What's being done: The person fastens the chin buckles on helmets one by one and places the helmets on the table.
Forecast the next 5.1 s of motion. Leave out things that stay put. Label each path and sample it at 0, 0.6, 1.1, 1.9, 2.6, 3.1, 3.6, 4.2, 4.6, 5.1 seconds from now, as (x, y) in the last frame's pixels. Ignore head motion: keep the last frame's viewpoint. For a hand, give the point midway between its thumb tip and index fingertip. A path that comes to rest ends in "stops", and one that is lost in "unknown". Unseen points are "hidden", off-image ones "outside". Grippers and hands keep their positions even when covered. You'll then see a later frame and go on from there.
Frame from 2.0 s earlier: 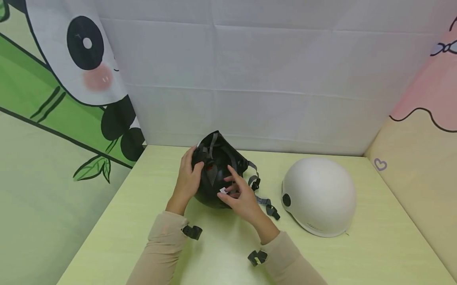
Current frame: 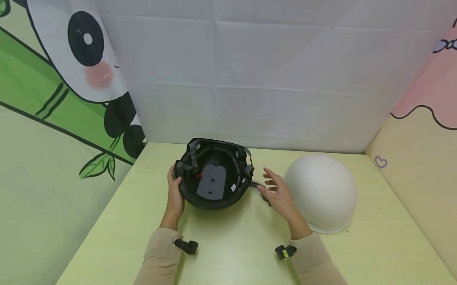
left hand: (171, 170) (170, 169) (169, 167) (181, 162) (186, 165) (191, 168) (193, 171) (190, 174) stops

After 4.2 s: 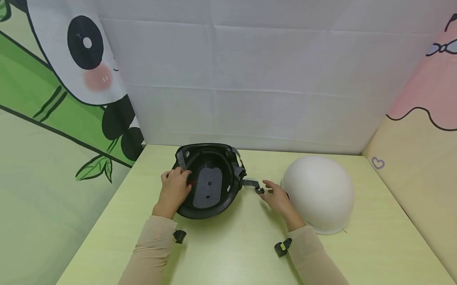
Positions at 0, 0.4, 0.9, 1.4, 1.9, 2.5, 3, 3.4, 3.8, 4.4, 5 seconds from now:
left hand: (186, 178) (184, 180) (185, 179) (185, 179) (185, 176) (185, 172) (185, 171) (187, 170) stops

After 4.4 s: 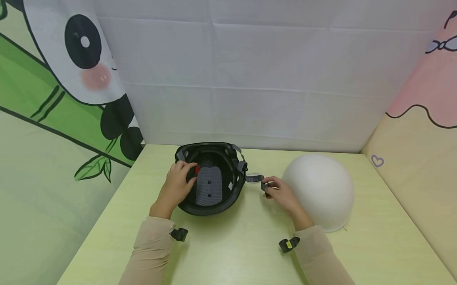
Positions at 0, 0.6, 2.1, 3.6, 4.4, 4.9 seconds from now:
right hand: (257, 184) (257, 185) (255, 175) (227, 168) (214, 170) (210, 170)

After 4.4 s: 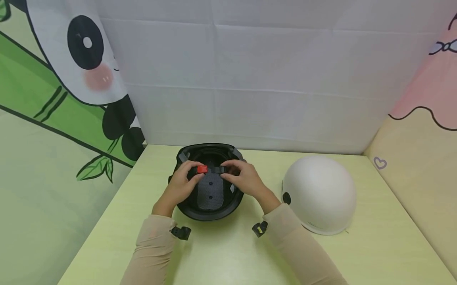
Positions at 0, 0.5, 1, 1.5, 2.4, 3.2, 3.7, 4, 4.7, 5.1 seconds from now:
left hand: (198, 170) (200, 171) (198, 171) (199, 172) (201, 174) (201, 175) (199, 177) (197, 176) (184, 174) (175, 170)
right hand: (216, 171) (212, 171) (209, 172) (208, 172) (206, 174) (209, 173) (211, 174) (211, 173) (209, 177) (203, 182)

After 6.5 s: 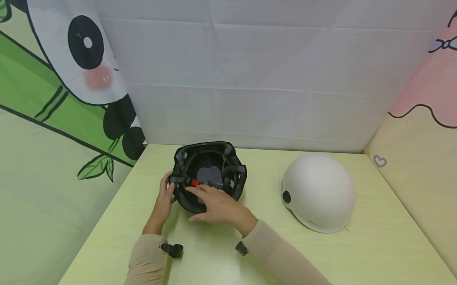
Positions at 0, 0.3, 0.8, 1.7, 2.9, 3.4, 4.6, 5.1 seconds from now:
black helmet with chin strap: (209, 177) (209, 177) (212, 176) (216, 175) stops
left hand: (167, 176) (169, 175) (173, 172) (178, 168) (186, 158) (184, 160) (178, 172) (178, 172)
right hand: (182, 203) (183, 206) (188, 203) (191, 201) (197, 194) (198, 194) (200, 191) (195, 182)

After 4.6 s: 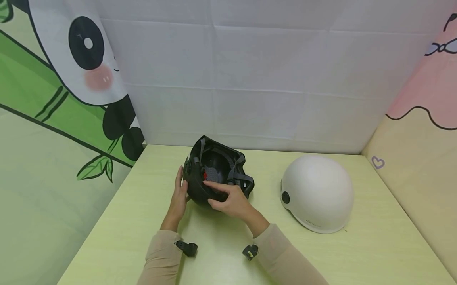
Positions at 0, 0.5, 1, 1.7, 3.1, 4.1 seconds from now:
black helmet with chin strap: (216, 172) (216, 172) (217, 174) (217, 174) (207, 179) (206, 179)
right hand: (200, 191) (195, 182) (190, 172) (192, 170) (201, 165) (205, 164)

